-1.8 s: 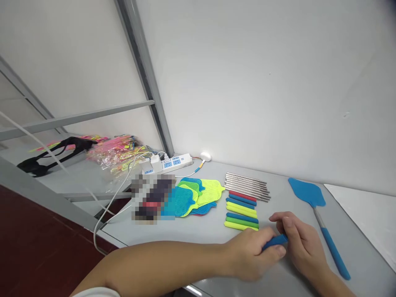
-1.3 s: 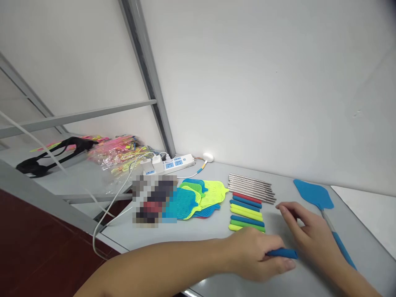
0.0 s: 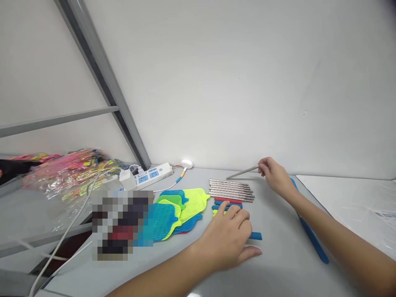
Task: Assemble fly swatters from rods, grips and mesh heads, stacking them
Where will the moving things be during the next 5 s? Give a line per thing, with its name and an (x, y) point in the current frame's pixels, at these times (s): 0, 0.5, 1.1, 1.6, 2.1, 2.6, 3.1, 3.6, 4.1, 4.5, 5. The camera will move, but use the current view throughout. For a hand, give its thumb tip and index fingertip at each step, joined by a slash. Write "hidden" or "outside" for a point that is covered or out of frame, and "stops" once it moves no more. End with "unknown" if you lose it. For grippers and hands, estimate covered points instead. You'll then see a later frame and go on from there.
blue handle grip: (247, 235) (252, 238) (239, 222) (243, 224) (260, 253) (254, 245) (252, 240) (258, 245) (278, 223) (278, 220) (276, 220)
telescopic metal rod: (243, 172) (292, 197) (282, 203) (284, 202) (286, 198) (288, 205) (294, 208) (281, 220) (295, 196) (293, 194) (290, 193)
left hand: (264, 257)/(247, 232) (265, 260)/(251, 234) (256, 253)/(248, 215) (262, 251)/(251, 225) (276, 264)/(267, 265) (268, 244)/(262, 256) (268, 242)/(266, 253) (271, 250)/(270, 261) (260, 236)/(260, 230) (259, 236)/(260, 238) (255, 231)/(256, 234)
right hand: (262, 164)/(259, 167) (311, 167)/(306, 173) (305, 178)/(296, 183) (287, 185)/(287, 188) (280, 193)/(279, 201) (295, 189)/(285, 202) (299, 196)/(289, 208) (268, 225)/(268, 239) (283, 202)/(282, 211) (281, 198)/(281, 209) (279, 199)/(280, 211)

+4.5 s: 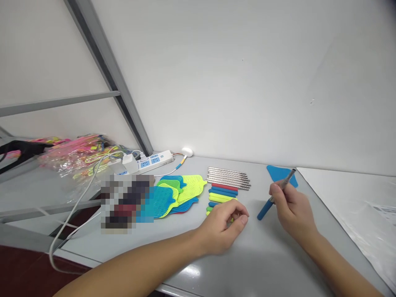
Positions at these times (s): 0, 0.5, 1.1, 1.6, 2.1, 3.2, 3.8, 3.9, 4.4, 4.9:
blue handle grip: (267, 207) (266, 207) (265, 211) (263, 211) (256, 205) (238, 197) (226, 207) (224, 209) (225, 216) (225, 216)
telescopic metal rod: (285, 183) (282, 182) (280, 192) (275, 191) (282, 182) (266, 196) (250, 210) hidden hidden hidden
left hand: (247, 219)/(248, 221) (243, 215)/(245, 218) (242, 212)/(243, 214) (242, 211)/(243, 214) (243, 213)/(242, 207) (223, 195)/(215, 207) (213, 177)/(229, 182) (207, 173)/(228, 182) (205, 184)/(235, 202) (209, 191)/(238, 205)
right hand: (272, 187)/(271, 197) (271, 188)/(271, 199) (268, 195)/(269, 208) (264, 196)/(263, 207) (272, 186)/(267, 189) (263, 199)/(261, 195) (248, 212)/(249, 219) (246, 215)/(248, 223) (243, 217)/(247, 226) (239, 218)/(241, 224)

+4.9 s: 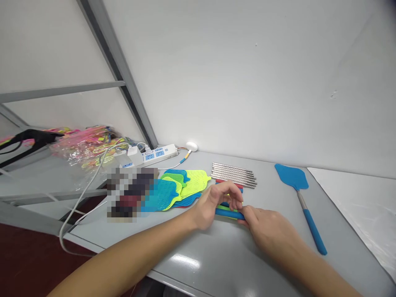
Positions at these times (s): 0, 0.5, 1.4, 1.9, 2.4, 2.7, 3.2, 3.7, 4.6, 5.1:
blue handle grip: (229, 214) (241, 205) (253, 195) (283, 215) (257, 226) (258, 222) (281, 220) (285, 216) (292, 215) (293, 217)
telescopic metal rod: hidden (263, 200) (287, 181) (283, 171) (235, 202) (233, 204) (246, 210) (252, 206) (257, 206) (257, 210)
blue mesh swatter head: (161, 195) (161, 195) (161, 195) (161, 195) (159, 205) (169, 210) (197, 221) (208, 236) (211, 233) (213, 233)
left hand: (214, 187)/(243, 203) (246, 209)/(247, 204) (240, 208)/(226, 215) (229, 202)/(230, 196) (175, 207)/(177, 188) (190, 207)/(182, 192) (221, 201)/(219, 194) (243, 205)/(232, 213) (240, 205)/(233, 212) (233, 208)/(229, 210)
right hand: (244, 216)/(246, 222) (259, 204)/(261, 200) (276, 183)/(278, 171) (286, 181)/(273, 195) (245, 215)/(249, 231) (242, 217)/(246, 231) (260, 215)/(249, 217) (265, 212)/(254, 207) (274, 213)/(266, 209) (275, 216)/(270, 215)

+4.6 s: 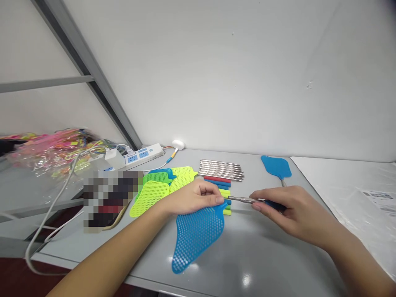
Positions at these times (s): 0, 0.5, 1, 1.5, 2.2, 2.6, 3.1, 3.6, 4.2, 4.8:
blue handle grip: (275, 205) (276, 207) (275, 207) (267, 212) (273, 196) (270, 198) (265, 200) (258, 201) (248, 262) (261, 264)
telescopic metal rod: (243, 200) (242, 204) (242, 206) (236, 212) (244, 186) (243, 187) (242, 189) (235, 182) (231, 211) (236, 215)
blue mesh swatter head: (198, 233) (202, 232) (200, 233) (195, 234) (207, 182) (210, 179) (209, 178) (203, 153) (218, 164) (210, 167)
left hand: (225, 201)/(220, 209) (218, 205)/(216, 207) (218, 208)/(214, 211) (216, 212)/(212, 214) (198, 157)/(211, 162) (220, 182)/(220, 176) (220, 182)/(219, 180) (159, 142)/(190, 145) (225, 186)/(239, 199) (228, 188)/(233, 195)
right hand: (258, 205)/(251, 202) (259, 208)/(255, 207) (255, 207)/(252, 207) (249, 209)/(247, 211) (253, 189)/(254, 191) (252, 190)/(259, 196) (249, 190)/(256, 201) (243, 190)/(236, 192) (224, 209)/(223, 221) (232, 204)/(236, 228)

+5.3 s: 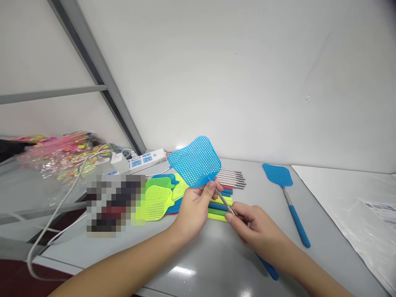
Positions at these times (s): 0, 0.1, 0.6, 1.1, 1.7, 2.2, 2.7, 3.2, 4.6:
blue handle grip: (261, 257) (262, 255) (253, 228) hidden hidden (324, 229) (307, 230) (389, 259) hidden
telescopic metal rod: (228, 207) (225, 203) (216, 192) (214, 186) (209, 179) (216, 193) (206, 203) (227, 198) (220, 202)
blue mesh swatter head: (196, 162) (191, 159) (172, 147) (170, 144) (147, 134) (147, 172) (125, 183) (131, 161) (45, 151)
left hand: (213, 182)/(220, 191) (209, 178)/(216, 187) (190, 161)/(199, 168) (234, 199)/(235, 206) (203, 169)/(209, 174) (228, 194)/(233, 197) (223, 196)/(210, 217) (206, 178)/(197, 199) (235, 193)/(231, 222)
right hand: (226, 216)/(240, 230) (227, 216)/(241, 230) (233, 216)/(248, 228) (233, 209)/(241, 225) (245, 210)/(259, 225) (246, 206)/(248, 213) (245, 216)/(253, 223) (298, 230)/(311, 241) (335, 251)/(342, 260)

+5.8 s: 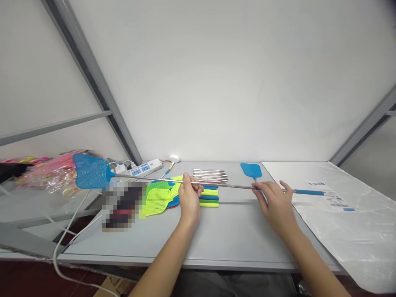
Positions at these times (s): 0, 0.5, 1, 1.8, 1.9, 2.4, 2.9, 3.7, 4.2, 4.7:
blue handle grip: (309, 192) (335, 175) (354, 204) (353, 212) (348, 209) (327, 198) (308, 187) (287, 218) (274, 218) (266, 216)
telescopic metal rod: (203, 183) (230, 181) (248, 192) (261, 206) (260, 206) (258, 203) (253, 196) (211, 213) (217, 214) (233, 210)
blue mesh swatter head: (92, 172) (118, 181) (128, 180) (142, 205) (142, 204) (169, 199) (175, 198) (129, 213) (153, 209) (186, 203)
left hand: (187, 173)/(194, 186) (196, 174)/(202, 182) (211, 182)/(214, 187) (158, 197)/(167, 191) (159, 197)/(168, 191) (183, 195)/(191, 188) (193, 193)/(201, 186) (144, 204)/(155, 191) (170, 202)/(181, 189) (208, 202)/(219, 187)
right hand: (259, 191)/(255, 187) (277, 190)/(273, 186) (284, 194)/(281, 193) (299, 202)/(297, 206) (298, 202)/(296, 206) (285, 200)/(282, 205) (254, 194)/(245, 199) (292, 211)/(282, 213) (275, 210)/(266, 214) (266, 210)/(257, 212)

